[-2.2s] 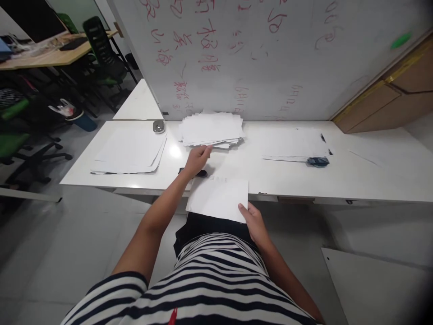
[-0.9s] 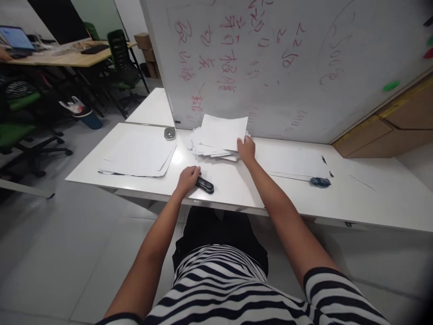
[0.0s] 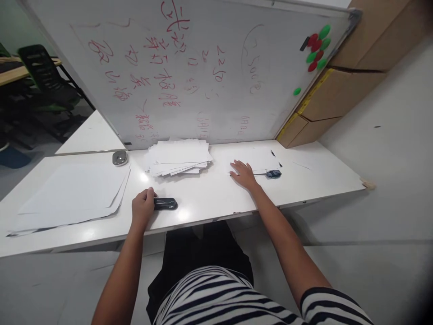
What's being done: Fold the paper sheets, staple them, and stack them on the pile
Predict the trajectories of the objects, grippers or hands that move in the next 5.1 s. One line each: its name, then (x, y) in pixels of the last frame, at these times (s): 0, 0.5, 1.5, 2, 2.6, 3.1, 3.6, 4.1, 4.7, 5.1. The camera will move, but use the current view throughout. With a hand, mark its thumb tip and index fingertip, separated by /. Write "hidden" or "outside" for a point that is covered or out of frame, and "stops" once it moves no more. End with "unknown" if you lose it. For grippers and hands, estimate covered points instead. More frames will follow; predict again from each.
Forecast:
plain white paper sheets: (253, 161) (253, 161) (219, 212) (215, 227) (220, 200) (211, 192) (210, 205) (209, 222) (204, 226) (194, 228)
left hand: (152, 190)/(156, 198) (153, 190)/(157, 199) (199, 212)/(194, 202) (201, 231)/(194, 220) (192, 211)/(189, 205) (189, 205)/(186, 199) (188, 215)/(185, 209) (168, 197)/(166, 201) stops
right hand: (231, 172)/(230, 164) (233, 170)/(231, 166) (250, 210)/(248, 208) (241, 222)/(240, 215) (243, 207)/(246, 203) (227, 203)/(229, 197) (227, 210)/(226, 208) (225, 230)/(223, 228) (221, 233)/(219, 232) (212, 233)/(209, 234)

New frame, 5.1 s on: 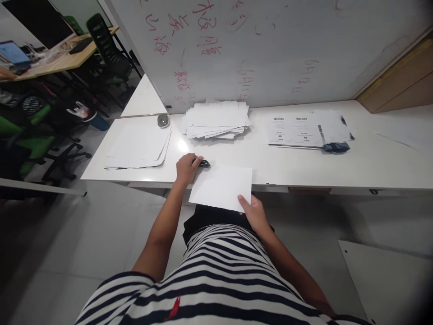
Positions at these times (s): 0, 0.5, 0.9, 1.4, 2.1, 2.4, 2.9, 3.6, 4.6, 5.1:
plain white paper sheets: (222, 188) (219, 185) (219, 186) (218, 186) (255, 176) (220, 108) (217, 114) stops
right hand: (239, 195)/(236, 196) (236, 191)/(233, 194) (235, 191)/(232, 194) (235, 192)/(233, 197) (275, 183)/(273, 180) (232, 112)/(236, 112) (262, 126)/(267, 117) (277, 142)/(276, 138) (269, 140)/(273, 132) (275, 136)/(272, 133)

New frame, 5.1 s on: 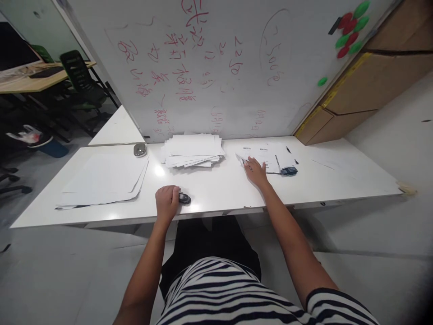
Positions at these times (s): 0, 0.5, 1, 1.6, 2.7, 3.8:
white paper sheets with printed labels: (262, 159) (250, 160) (221, 187) (228, 189) (221, 226) (215, 221)
left hand: (176, 189)/(181, 191) (193, 211)/(189, 196) (203, 200)/(202, 198) (206, 202)/(205, 201) (182, 190)/(177, 195) (179, 188)/(177, 195)
right hand: (246, 164)/(243, 161) (278, 179)/(265, 164) (257, 195)/(252, 181) (241, 191)/(243, 184) (243, 236)/(240, 235) (235, 236)/(233, 233)

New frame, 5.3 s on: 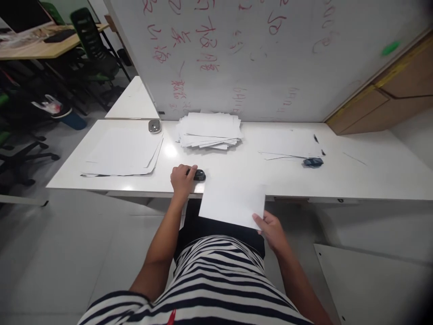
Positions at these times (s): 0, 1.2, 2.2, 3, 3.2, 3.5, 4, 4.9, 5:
white paper sheets with printed labels: (233, 203) (211, 126) stops
right hand: (253, 214)/(250, 215) (267, 148)/(269, 139) (263, 150)/(267, 144) (257, 154)/(265, 143) (257, 154)/(263, 143) (263, 151)/(261, 147) (259, 154)/(262, 147) (258, 153)/(259, 149) (259, 152)/(259, 150)

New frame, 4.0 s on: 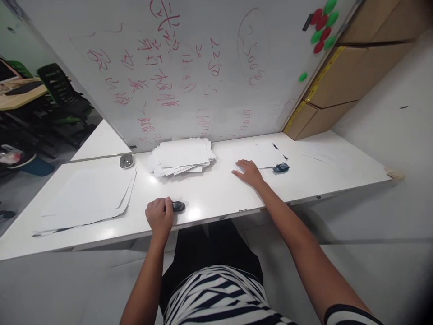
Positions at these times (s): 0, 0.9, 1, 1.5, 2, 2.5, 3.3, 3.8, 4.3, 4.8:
white paper sheets with text lines: (256, 156) (254, 157) (254, 157) (255, 157) (253, 158) (239, 163) (221, 195) (213, 191) (209, 197) (209, 204)
left hand: (168, 199)/(171, 205) (168, 200)/(171, 205) (168, 199)/(171, 205) (168, 200)/(170, 207) (168, 200)/(171, 207) (193, 214)/(192, 203) (199, 204)/(197, 202) (199, 213)/(202, 211) (190, 208)/(185, 196) (185, 205)/(188, 199)
right hand: (234, 171)/(235, 164) (232, 171)/(233, 166) (233, 170)/(233, 167) (236, 168)/(234, 166) (236, 169)/(233, 167) (260, 171)/(249, 169) (247, 193)/(246, 186) (233, 195)/(232, 189) (234, 195)/(234, 187) (227, 196)/(230, 186)

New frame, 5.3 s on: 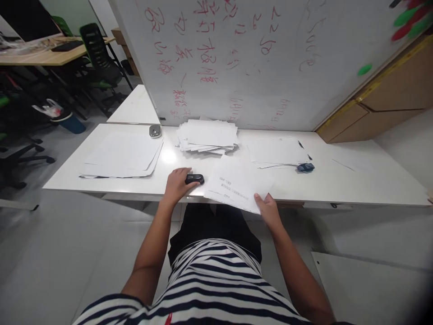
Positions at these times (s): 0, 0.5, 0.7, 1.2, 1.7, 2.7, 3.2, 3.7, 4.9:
white paper sheets with text lines: (238, 184) (227, 193) (225, 198) (220, 198) (219, 198) (239, 192) (241, 181) (205, 134) (213, 131)
left hand: (199, 182)/(194, 171) (197, 181)/(191, 176) (198, 181)/(191, 176) (198, 184)/(195, 177) (205, 160)/(200, 173) (190, 170)/(188, 179) (193, 173)/(192, 177) (186, 170)/(187, 179) (187, 169)/(187, 178)
right hand: (256, 193)/(255, 188) (244, 204)/(243, 195) (243, 204)/(241, 195) (238, 203)/(236, 194) (239, 200)/(236, 194) (260, 199)/(259, 199) (261, 190)/(259, 186) (221, 133)/(227, 129) (267, 156)/(268, 150)

